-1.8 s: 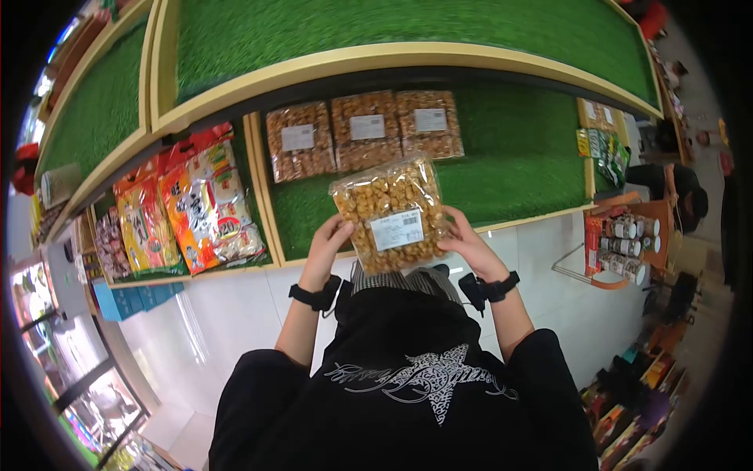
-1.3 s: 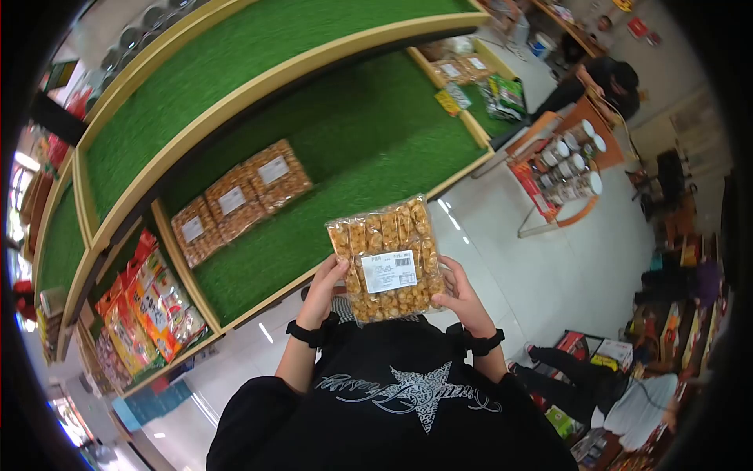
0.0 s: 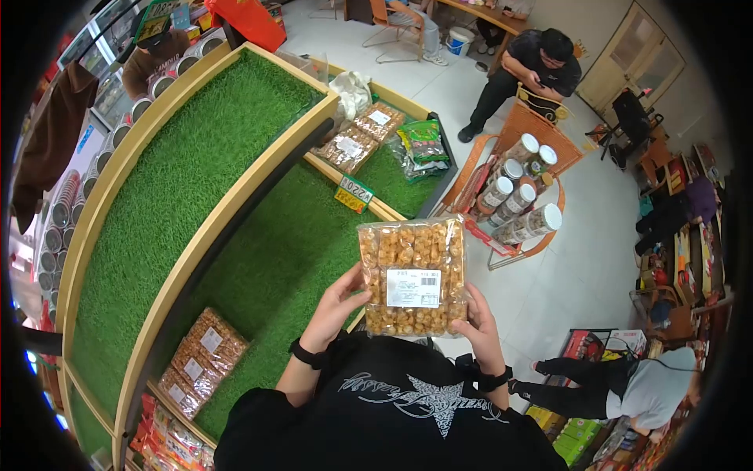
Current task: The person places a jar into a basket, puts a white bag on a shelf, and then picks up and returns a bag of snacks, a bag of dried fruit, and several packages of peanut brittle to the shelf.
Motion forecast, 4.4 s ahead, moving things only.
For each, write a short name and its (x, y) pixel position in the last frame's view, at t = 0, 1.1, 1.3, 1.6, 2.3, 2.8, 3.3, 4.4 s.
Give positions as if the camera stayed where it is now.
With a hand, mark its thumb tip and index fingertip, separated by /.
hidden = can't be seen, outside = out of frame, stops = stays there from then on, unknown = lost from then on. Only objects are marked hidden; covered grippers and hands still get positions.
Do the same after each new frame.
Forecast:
clear package of peanut brittle: (413, 278) (417, 165) (406, 174) (388, 179) stops
left hand: (369, 296)/(364, 264) (414, 160)/(398, 168) (401, 169)/(396, 174) (383, 175)/(371, 187) (389, 165)/(381, 175) (365, 261)/(354, 255) (389, 453)/(372, 447) outside
right hand: (454, 323)/(466, 284) (448, 157)/(439, 147) (432, 163)/(423, 156) (413, 170)/(403, 162) (407, 179)/(400, 169) (415, 196)/(409, 198) (347, 312)/(342, 317) (235, 370)/(234, 373)

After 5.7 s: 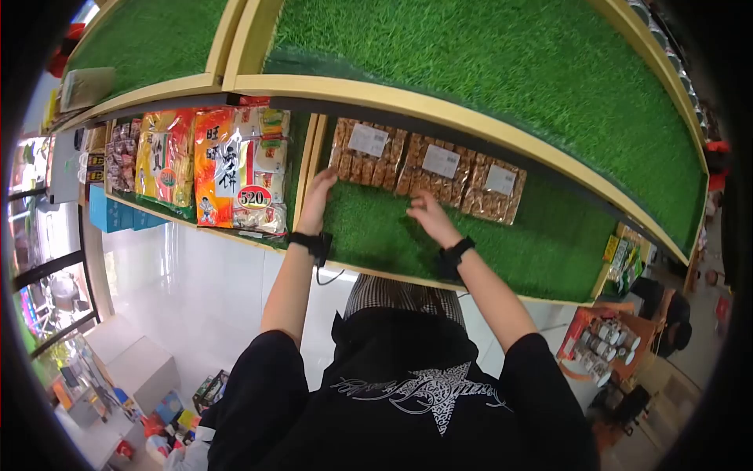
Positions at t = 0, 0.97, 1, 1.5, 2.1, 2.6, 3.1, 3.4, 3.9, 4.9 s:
clear package of peanut brittle: (368, 153) (358, 224) (357, 223) (370, 247) (519, 304) (570, 385) (580, 391) (613, 373) (630, 344) (655, 273)
left hand: (333, 179)/(333, 170) (338, 244)/(330, 248) (338, 244)/(332, 250) (336, 259)/(346, 260) (491, 329)/(495, 294) (560, 400)/(574, 372) (578, 397)/(590, 377) (613, 376)/(623, 359) (629, 346)/(639, 328) (661, 272)/(666, 259)
right hand: (407, 210)/(415, 192) (384, 255)/(389, 249) (385, 255)/(390, 248) (406, 253)/(408, 268) (522, 360)/(526, 340) (548, 423)/(559, 412) (559, 421)/(565, 414) (594, 404)/(599, 397) (623, 369)/(625, 361) (650, 285)/(648, 279)

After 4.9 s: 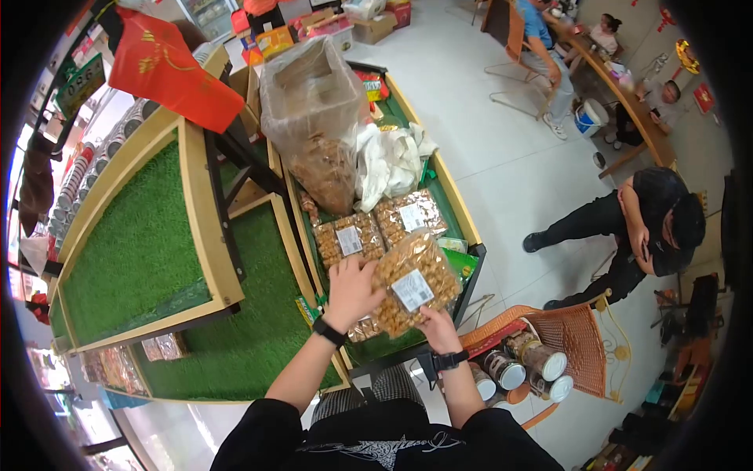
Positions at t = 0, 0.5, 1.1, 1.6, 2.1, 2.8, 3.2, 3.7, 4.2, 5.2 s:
clear package of peanut brittle: (413, 284) (413, 216) (407, 223) stops
left hand: (378, 291)/(374, 259) (403, 254)/(395, 231) (379, 313)/(368, 287) (252, 444)/(240, 429) outside outside outside/(168, 470) (158, 437)/(150, 429) (133, 396)/(129, 386) (168, 370)/(172, 359)
right hand: (424, 309)/(423, 298) (419, 230)/(419, 234) (409, 251)/(411, 254) (332, 359)/(326, 356) (247, 439)/(246, 437) (196, 433)/(199, 432) (154, 405)/(156, 404) (157, 379)/(159, 379) (156, 381)/(157, 379) (175, 369)/(191, 361)

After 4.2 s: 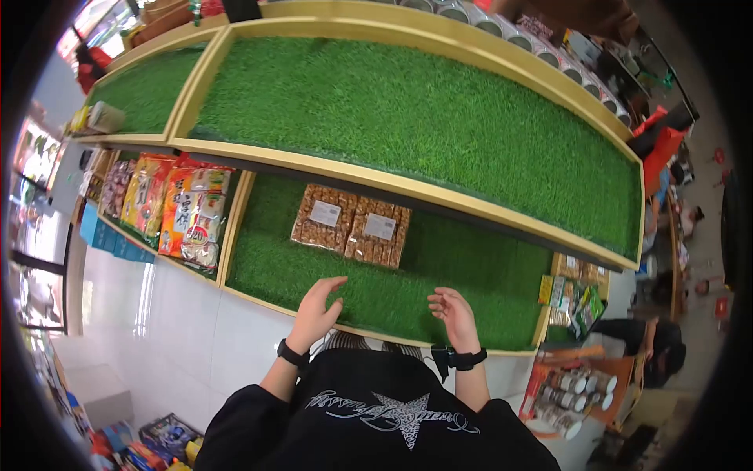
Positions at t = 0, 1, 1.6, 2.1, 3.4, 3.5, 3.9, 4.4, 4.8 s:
clear package of peanut brittle: (378, 232) (378, 251) (378, 288) (439, 323) (544, 423) (557, 409) (586, 371) (591, 331) (600, 295)
left hand: (340, 301)/(343, 280) (351, 273)/(350, 258) (347, 289)/(343, 290) (401, 324)/(402, 321) (554, 400)/(554, 389) (568, 382)/(565, 375) (591, 361)/(584, 345) (583, 349)/(576, 320) (595, 307)/(584, 292)
right hand: (448, 295)/(438, 291) (389, 280)/(399, 277) (389, 321)/(389, 323) (455, 359)/(446, 348) (549, 450)/(548, 438) (558, 439)/(556, 428) (588, 403)/(584, 394) (601, 361)/(596, 355) (613, 316)/(607, 316)

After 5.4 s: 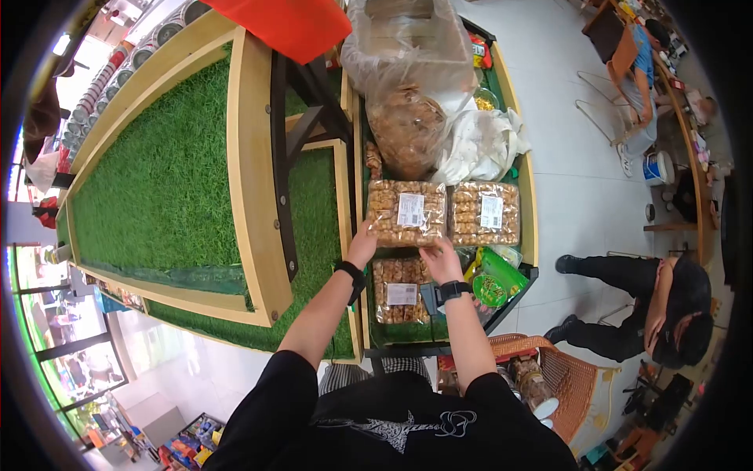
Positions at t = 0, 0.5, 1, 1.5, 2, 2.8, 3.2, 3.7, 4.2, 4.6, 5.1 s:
clear package of peanut brittle: (158, 263) (158, 263) (158, 263) (158, 263) (158, 263) (158, 263) (158, 263) (158, 263) (158, 263) (157, 270) (167, 298)
left hand: (376, 233)/(369, 217) (371, 248)/(367, 239) (264, 367)/(263, 354) (224, 435)/(219, 426) (223, 445)/(219, 438) (162, 406)/(160, 400) (147, 370)/(146, 362) (123, 322)/(124, 313) (151, 296)/(160, 294) (154, 284)/(163, 281) (162, 309)/(167, 304)
right hand: (438, 239)/(439, 236) (436, 250)/(436, 243) (395, 315)/(386, 311) (261, 383)/(260, 378) (224, 387)/(224, 383) (155, 331)/(157, 330) (158, 320)/(160, 319) (147, 303)/(148, 301) (166, 261)/(169, 247) (162, 253)/(166, 245) (176, 312)/(180, 316)

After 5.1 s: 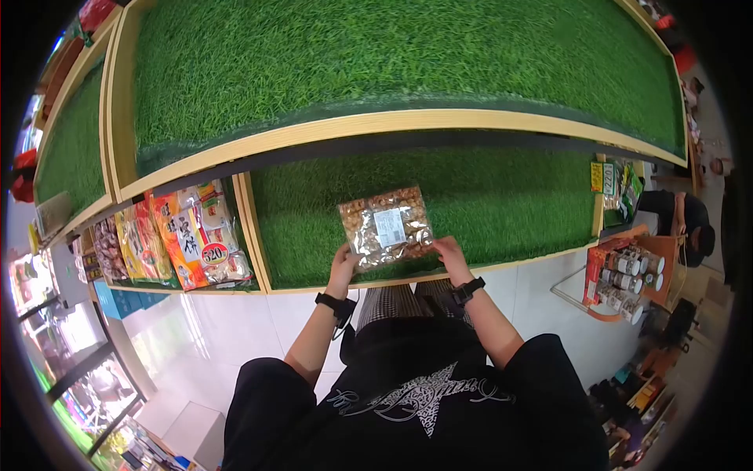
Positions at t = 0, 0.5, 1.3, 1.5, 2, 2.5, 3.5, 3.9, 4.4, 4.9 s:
clear package of peanut brittle: (387, 227) (437, 253) (606, 336) (613, 348) (640, 313) (654, 251) (649, 207) (623, 194) (611, 187) (611, 187)
left hand: (359, 255)/(359, 245) (395, 269)/(398, 255) (585, 345)/(591, 316) (603, 344)/(603, 327) (643, 294)/(641, 280) (655, 242)/(647, 228) (650, 224)/(639, 214) (621, 221)/(613, 210) (609, 223)/(593, 217) (598, 236)/(585, 231)
right hand: (433, 240)/(435, 246) (473, 268)/(476, 269) (598, 373)/(609, 357) (600, 380)/(610, 367) (633, 349)/(640, 336) (651, 281)/(645, 271) (658, 218)/(653, 205) (637, 204)/(632, 190) (617, 211)/(614, 200) (617, 214)/(614, 217)

